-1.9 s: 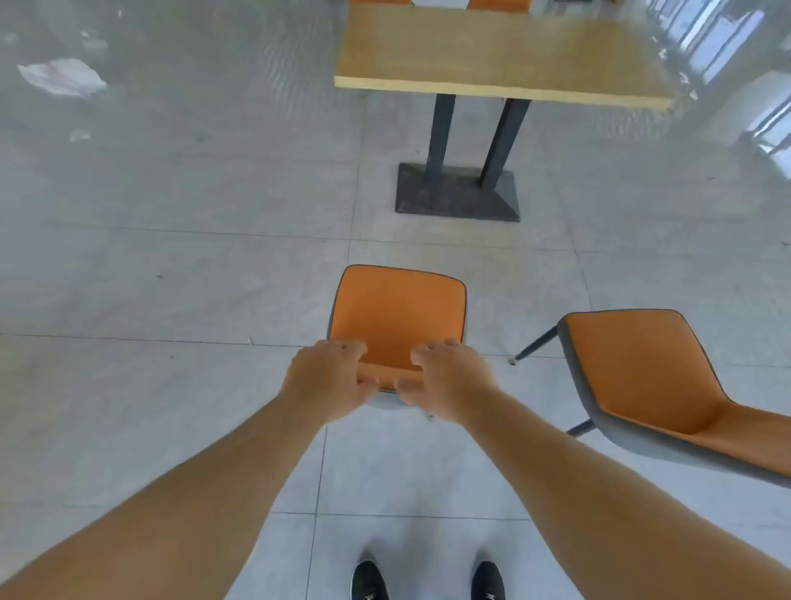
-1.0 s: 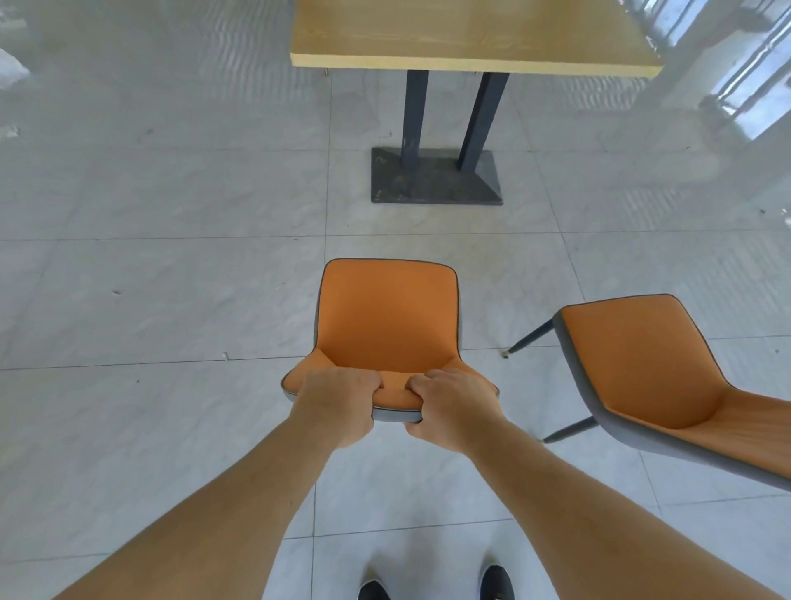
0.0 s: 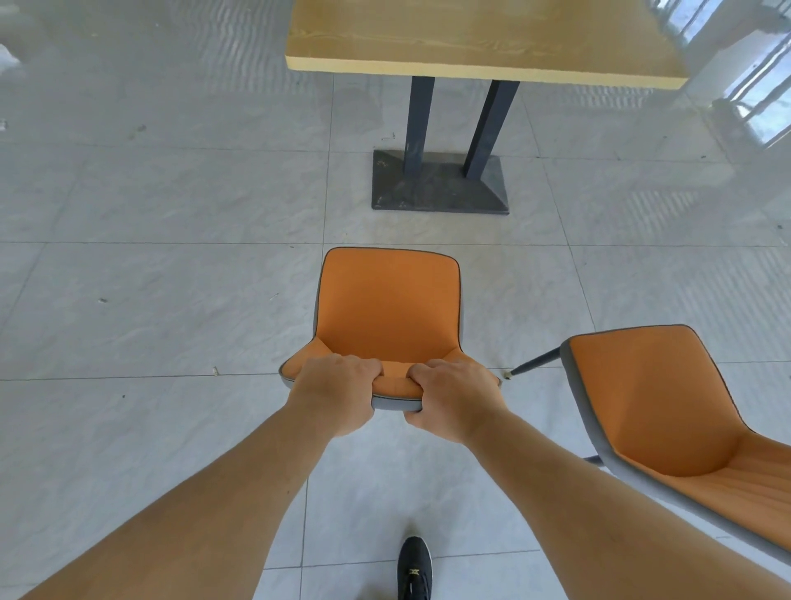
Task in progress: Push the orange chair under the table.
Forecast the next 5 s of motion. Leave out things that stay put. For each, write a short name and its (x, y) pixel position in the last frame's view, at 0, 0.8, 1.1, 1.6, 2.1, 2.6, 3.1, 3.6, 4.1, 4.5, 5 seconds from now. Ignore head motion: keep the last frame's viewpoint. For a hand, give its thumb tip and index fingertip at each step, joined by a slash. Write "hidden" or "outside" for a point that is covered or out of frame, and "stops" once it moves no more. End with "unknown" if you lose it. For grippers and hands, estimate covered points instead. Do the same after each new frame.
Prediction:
orange chair with grey back: (389, 328) (390, 290) (389, 274) (390, 252) (394, 234) (399, 217) (402, 196) (403, 181) (404, 169) (405, 162) (404, 159)
left hand: (370, 392)/(377, 379) (380, 321)/(383, 308) (378, 294)/(382, 283) (375, 267)/(380, 257) (384, 237)/(387, 229) (396, 213)/(397, 206) (398, 185)/(402, 180) (401, 164)/(405, 158) (403, 149)/(406, 142) (405, 140)/(407, 133) (404, 138)/(407, 130)
right hand: (404, 399)/(412, 384) (403, 330)/(412, 319) (403, 301)/(410, 292) (405, 271)/(411, 265) (408, 240)/(416, 235) (416, 218)/(423, 212) (423, 189)/(430, 183) (423, 167)/(430, 161) (423, 153)/(430, 147) (423, 144)/(431, 139) (424, 140)/(431, 135)

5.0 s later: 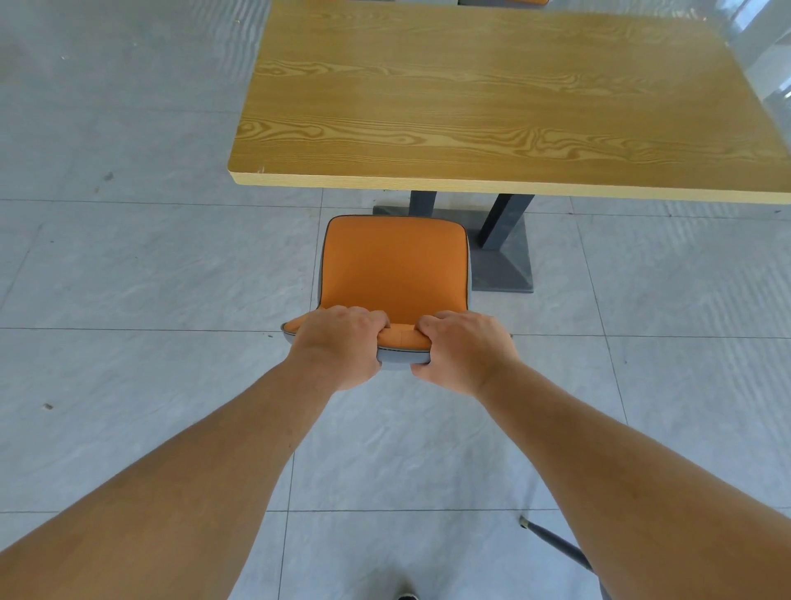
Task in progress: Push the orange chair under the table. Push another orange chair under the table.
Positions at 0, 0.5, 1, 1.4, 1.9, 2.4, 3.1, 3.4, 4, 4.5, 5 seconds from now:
orange chair with grey back: (395, 291) (394, 292) (406, 307) stops
left hand: (379, 348)/(385, 331) (371, 356)/(375, 341) outside/(432, 509) outside unknown
right hand: (409, 359)/(422, 343) (412, 363)/(429, 350) outside/(541, 553) outside unknown

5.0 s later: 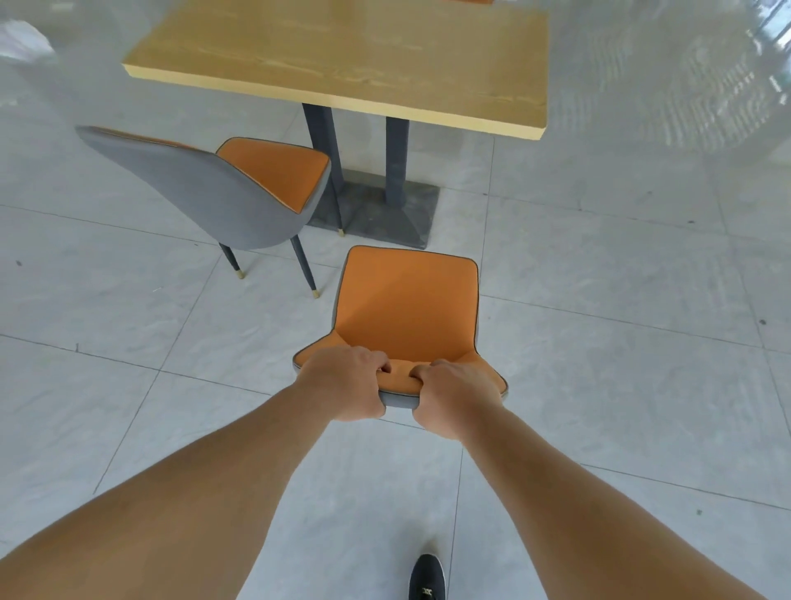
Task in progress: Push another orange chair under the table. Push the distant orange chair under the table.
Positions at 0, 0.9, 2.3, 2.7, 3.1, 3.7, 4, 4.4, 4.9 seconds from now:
orange chair with grey back: (405, 328) (397, 223) (435, 99) stops
left hand: (377, 400)/(388, 374) (371, 238)/(379, 227) (657, 29)/(629, 6) outside outside outside outside outside outside
right hand: (423, 397)/(415, 384) (409, 241)/(400, 238) (669, 39)/(665, 11) outside outside outside outside outside outside

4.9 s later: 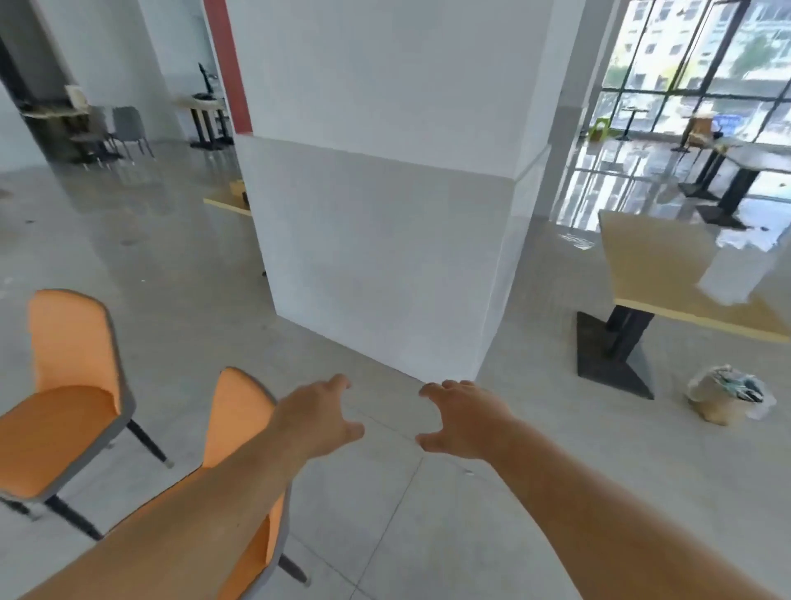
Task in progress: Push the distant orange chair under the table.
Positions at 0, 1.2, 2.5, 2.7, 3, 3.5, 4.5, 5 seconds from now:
orange chair with grey back: (235, 464) (235, 464) (126, 553) (90, 582) outside outside outside outside
left hand: (365, 425)/(347, 382) (232, 338)/(196, 352) (186, 462)/(179, 476) (154, 489)/(146, 503) (80, 539)/(74, 549) outside outside outside
right hand: (414, 437)/(421, 387) (252, 308)/(218, 307) (166, 445)/(163, 457) (134, 466)/(130, 480) (69, 510)/(59, 531) outside outside outside

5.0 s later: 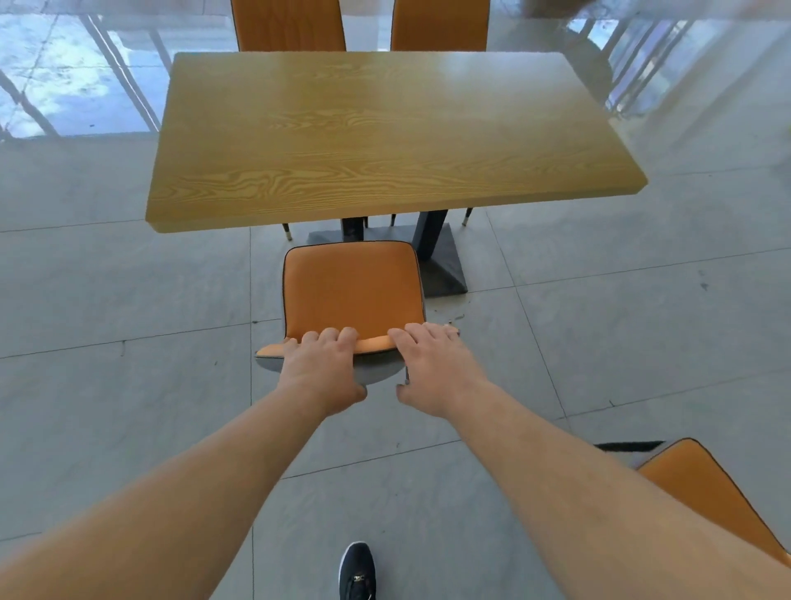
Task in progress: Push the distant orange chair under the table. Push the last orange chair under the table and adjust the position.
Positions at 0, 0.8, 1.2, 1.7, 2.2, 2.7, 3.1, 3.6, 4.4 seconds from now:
orange chair with grey back: (355, 312) (498, 395) stops
orange chair with grey back: (711, 489) (711, 489) (711, 489) outside outside outside outside outside (711, 271)
left hand: (367, 386)/(354, 342) outside outside outside outside outside outside outside (658, 333)/(642, 318)
right hand: (394, 385)/(393, 337) outside outside outside outside outside outside outside (685, 326)/(665, 317)

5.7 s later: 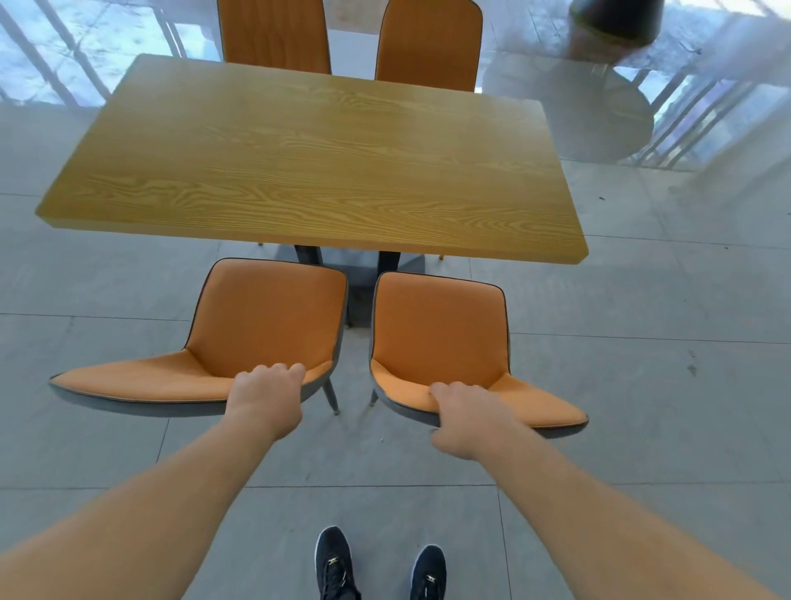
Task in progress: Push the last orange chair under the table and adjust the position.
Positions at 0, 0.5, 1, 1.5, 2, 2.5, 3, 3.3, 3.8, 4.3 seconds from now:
orange chair with grey back: (241, 344) (250, 350) (256, 334) (256, 348) (258, 348) (290, 351) (290, 351) hidden hidden hidden
orange chair with grey back: (455, 359) (437, 366) (423, 352) (416, 358) (422, 363) (306, 344) hidden hidden hidden hidden
left hand: (293, 394)/(294, 387) (275, 399)/(282, 406) (294, 371)/(293, 380) (292, 396)/(293, 400) (294, 401)/(295, 396) (11, 328)/outside outside outside outside outside
right hand: (438, 430)/(438, 409) (408, 410)/(399, 416) (384, 395)/(383, 401) (380, 404)/(381, 410) (380, 414)/(376, 412) (9, 314)/(80, 262) outside outside outside outside

